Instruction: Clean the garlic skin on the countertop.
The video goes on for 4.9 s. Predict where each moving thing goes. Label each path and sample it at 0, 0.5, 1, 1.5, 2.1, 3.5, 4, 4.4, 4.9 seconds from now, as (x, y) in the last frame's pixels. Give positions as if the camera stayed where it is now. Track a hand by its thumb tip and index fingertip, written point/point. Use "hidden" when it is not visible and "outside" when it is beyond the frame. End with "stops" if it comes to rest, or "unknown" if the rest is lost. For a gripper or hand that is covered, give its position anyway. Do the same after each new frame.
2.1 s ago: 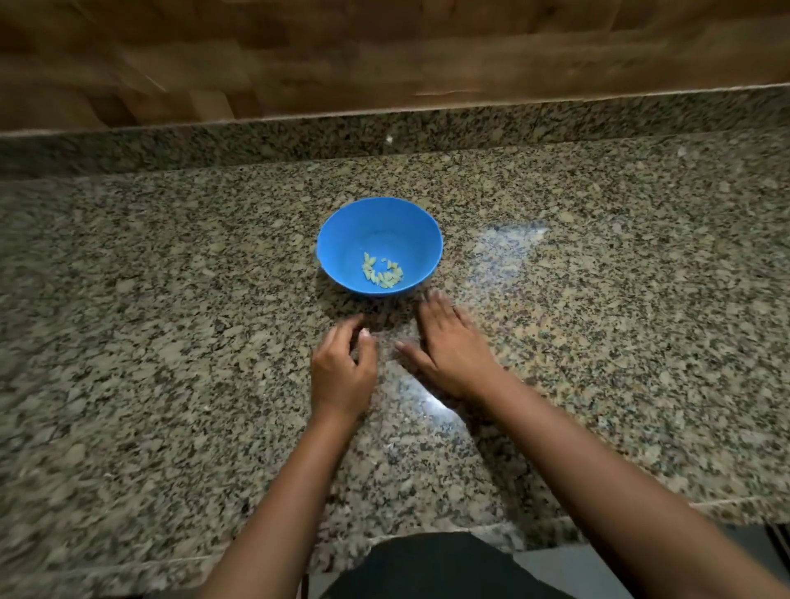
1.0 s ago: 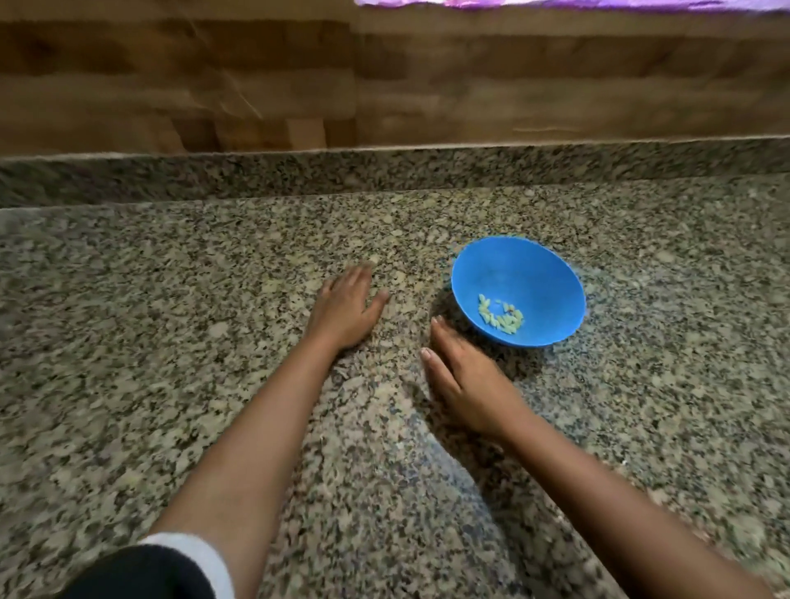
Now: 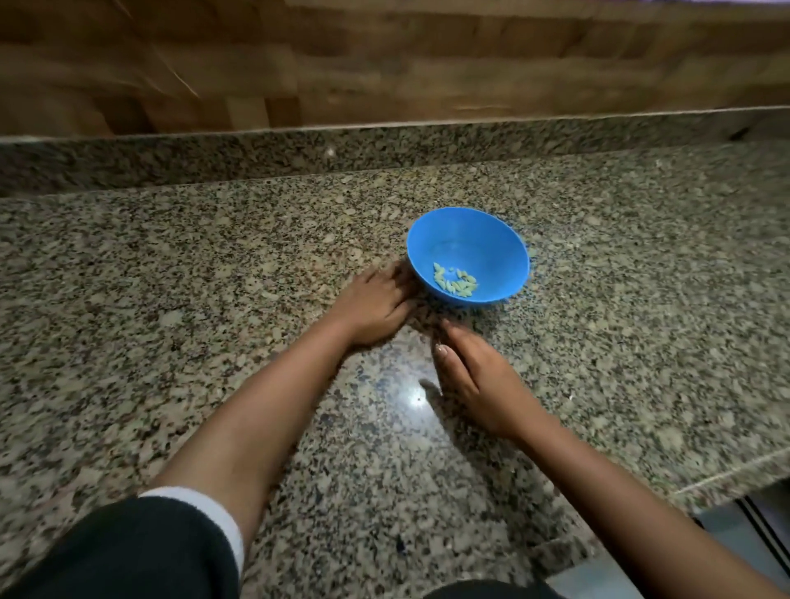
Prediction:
left hand: (416, 300)/(414, 277) (441, 366)/(428, 320) (469, 411)/(452, 362) (367, 467)/(279, 412) (253, 504)/(161, 485) (476, 422)/(431, 385) (517, 396)/(476, 358) (519, 387)/(473, 352) (445, 445)/(409, 412)
right hand: (437, 347)/(439, 320) (492, 368)/(490, 331) (524, 380)/(512, 336) (491, 384)/(476, 340) (394, 422)/(384, 364) (532, 481)/(542, 370) (585, 432)/(612, 358) (564, 466)/(553, 372) (545, 514)/(536, 391)

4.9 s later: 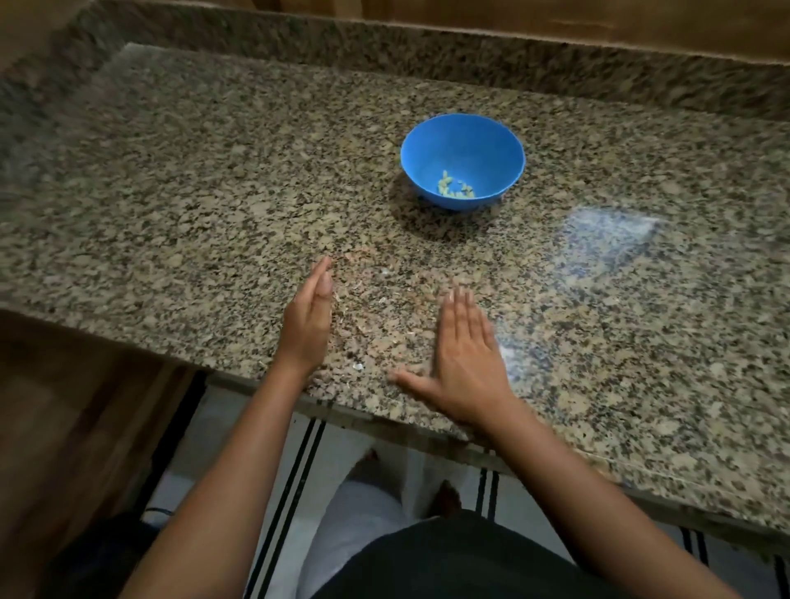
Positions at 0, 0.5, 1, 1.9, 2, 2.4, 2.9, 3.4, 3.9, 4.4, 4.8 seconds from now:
bunch of white garlic skins: (385, 336) (385, 336) (385, 336) (396, 305) (394, 307) (360, 325) (276, 306) (249, 304) stops
left hand: (329, 274)/(329, 252) (344, 256)/(346, 236) (361, 248)/(366, 231) (366, 263)/(368, 243) (362, 272)/(362, 251) (334, 285)/(336, 265) (303, 265)/(315, 247) (322, 365)/(296, 271) (390, 323)/(366, 249) (400, 362)/(386, 264) (389, 256)/(385, 226)
right hand: (386, 367)/(449, 291) (354, 339)/(415, 269) (372, 342)/(424, 269) (409, 370)/(395, 322) (409, 354)/(397, 306) (385, 348)/(366, 312) (325, 335)/(334, 282) (423, 290)/(442, 268) (470, 298)/(471, 289) (486, 300)/(499, 281) (408, 336)/(483, 297)

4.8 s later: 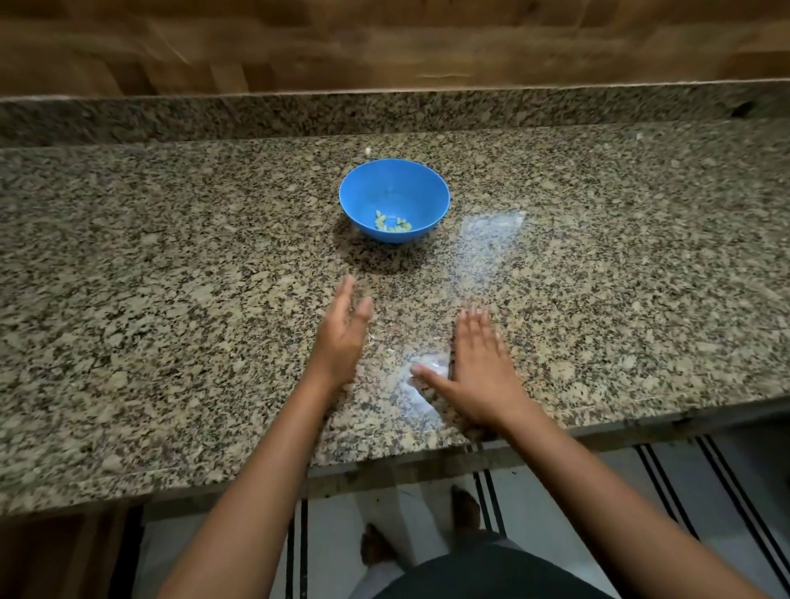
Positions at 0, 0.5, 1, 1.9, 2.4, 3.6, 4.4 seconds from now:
bunch of white garlic skins: (389, 336) (349, 340) (345, 337) (363, 324) (389, 340) (322, 334) (315, 335)
left hand: (374, 298)/(352, 272) (313, 295)/(316, 278) (306, 300)/(312, 281) (310, 292)/(317, 275) (278, 318)/(311, 303) (296, 305)/(334, 286) (285, 304)/(327, 286)
right hand: (416, 365)/(462, 309) (354, 385)/(358, 325) (364, 355)/(353, 313) (348, 329)/(384, 277) (391, 345)/(380, 331) (378, 362)/(398, 310) (386, 348)/(370, 328)

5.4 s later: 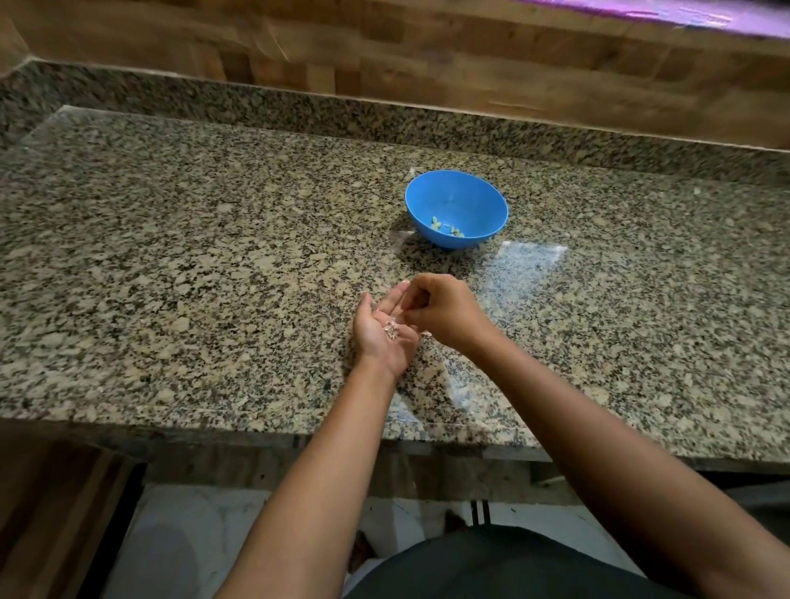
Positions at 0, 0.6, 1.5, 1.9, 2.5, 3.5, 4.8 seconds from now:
bunch of white garlic skins: (391, 331) (374, 315) (404, 337) (375, 332) (373, 328) (382, 327) (366, 328)
left hand: (368, 294)/(409, 289) (350, 281)/(390, 273) (374, 302)/(415, 296) (348, 299)/(388, 290) (344, 295)/(386, 283) (353, 296)/(394, 285) (339, 297)/(379, 287)
right hand: (402, 318)/(401, 308) (407, 352)/(427, 308) (425, 316)/(414, 305) (427, 363)/(465, 322) (421, 360)/(409, 324) (430, 321)/(423, 316) (413, 339)/(408, 304)

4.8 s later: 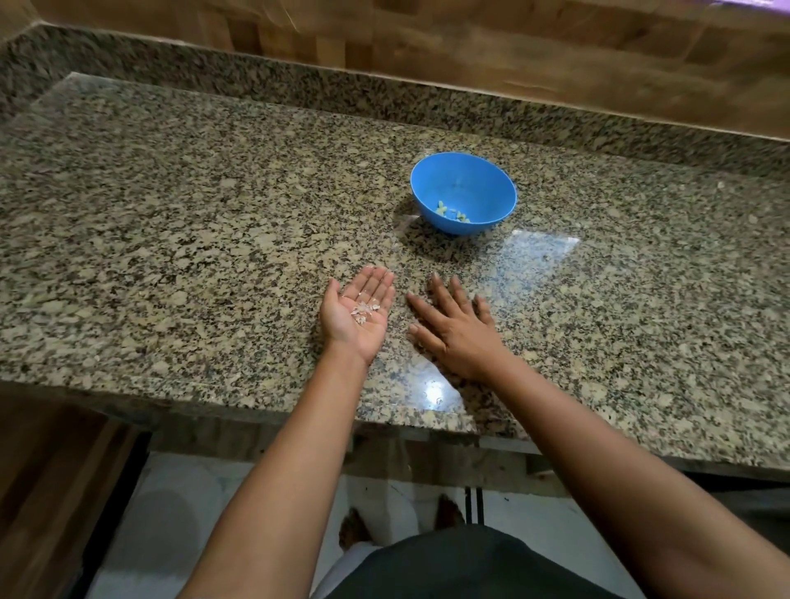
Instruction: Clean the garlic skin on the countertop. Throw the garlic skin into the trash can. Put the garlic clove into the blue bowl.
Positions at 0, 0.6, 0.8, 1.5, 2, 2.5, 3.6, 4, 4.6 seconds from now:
bunch of white garlic skins: (364, 311) (364, 312) (367, 312) (376, 306) (373, 304) (373, 307) outside outside hidden
left hand: (337, 278)/(378, 270) (334, 280)/(375, 271) (338, 280)/(379, 271) (352, 271)/(392, 266) (347, 272)/(388, 263) (346, 271)/(388, 265) outside outside outside
right hand: (410, 325)/(408, 289) (426, 302)/(412, 292) (420, 314)/(413, 311) (411, 328)/(435, 285) (422, 308)/(420, 296) (430, 312)/(420, 309) outside outside outside

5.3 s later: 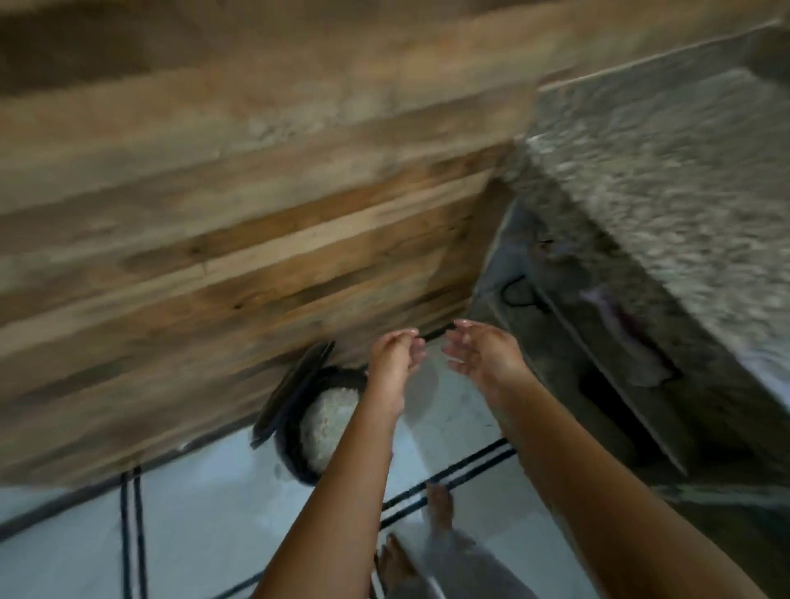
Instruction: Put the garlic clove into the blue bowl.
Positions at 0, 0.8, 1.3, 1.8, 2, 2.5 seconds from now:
left hand: (411, 337)/(420, 335) outside outside outside outside outside
right hand: (465, 330)/(454, 325) outside outside outside outside outside

